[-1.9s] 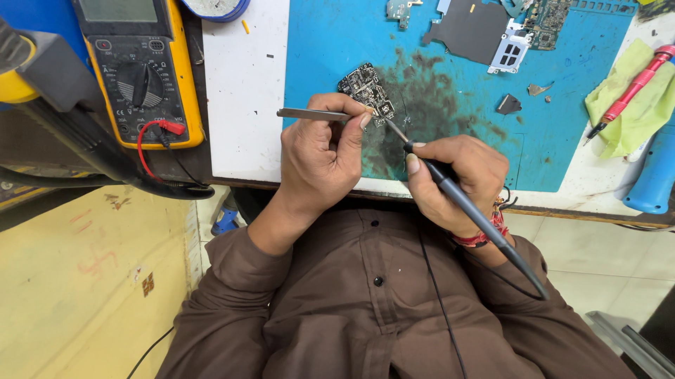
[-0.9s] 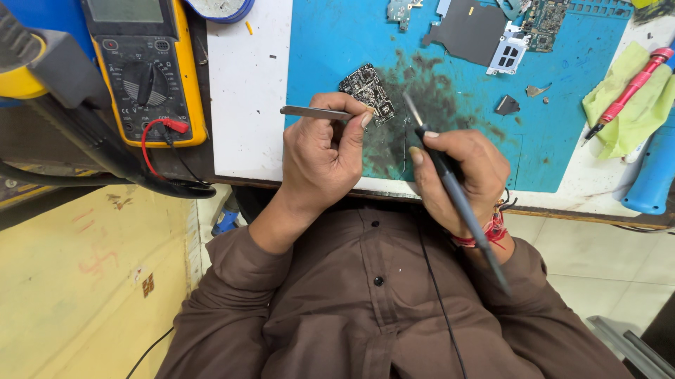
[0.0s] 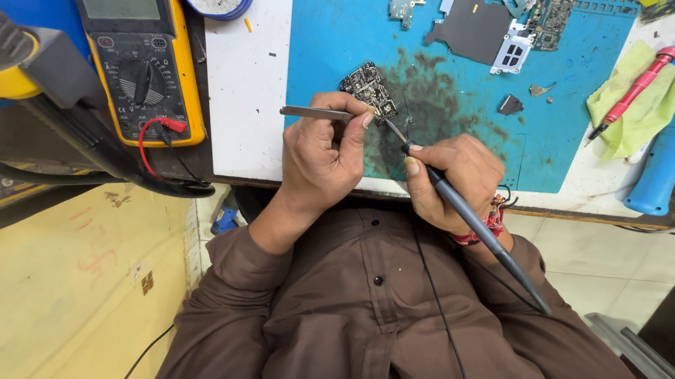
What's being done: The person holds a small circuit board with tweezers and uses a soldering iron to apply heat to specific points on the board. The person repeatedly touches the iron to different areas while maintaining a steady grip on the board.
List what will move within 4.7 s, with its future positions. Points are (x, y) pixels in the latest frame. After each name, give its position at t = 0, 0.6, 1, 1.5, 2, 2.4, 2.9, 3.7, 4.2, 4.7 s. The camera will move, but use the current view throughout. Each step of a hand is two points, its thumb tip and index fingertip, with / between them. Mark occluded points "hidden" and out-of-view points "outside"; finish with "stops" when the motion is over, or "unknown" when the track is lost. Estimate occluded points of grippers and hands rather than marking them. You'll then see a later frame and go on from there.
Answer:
grey-blue soldering iron: (460, 205) (460, 206) (459, 205) (461, 205) (463, 205) (462, 204) (464, 204) (466, 200) (470, 194) (470, 195)
metal tweezers: (324, 114) (324, 114) (323, 113) (323, 113) (323, 113) (323, 114) (322, 114) (323, 102) (324, 94) (322, 92)
left hand: (367, 111)/(361, 109) (367, 111)/(361, 109) (367, 111)/(361, 109) (367, 111)/(361, 108) (367, 111)/(361, 109) (366, 112)/(360, 109) (366, 112)/(360, 109) (368, 102)/(362, 100) (369, 96)/(363, 92) (369, 96)/(360, 91)
right hand: (411, 155)/(419, 151) (411, 155)/(419, 152) (411, 153)/(420, 151) (412, 153)/(421, 151) (412, 152)/(421, 150) (412, 152)/(422, 151) (414, 152)/(423, 151) (417, 146)/(426, 146) (418, 141)/(428, 142) (416, 141)/(427, 143)

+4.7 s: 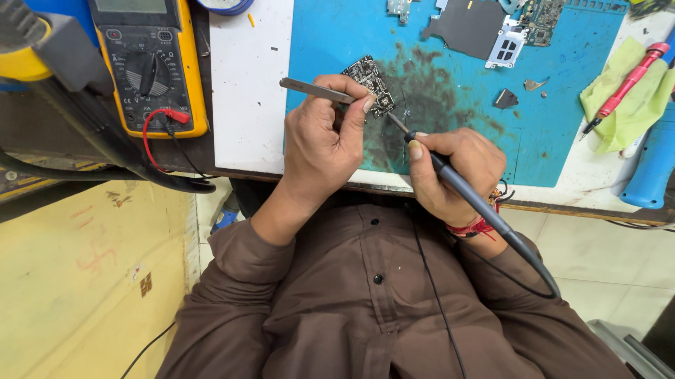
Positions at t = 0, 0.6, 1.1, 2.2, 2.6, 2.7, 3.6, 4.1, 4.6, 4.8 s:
grey-blue soldering iron: (468, 194) (461, 193) (458, 194) stops

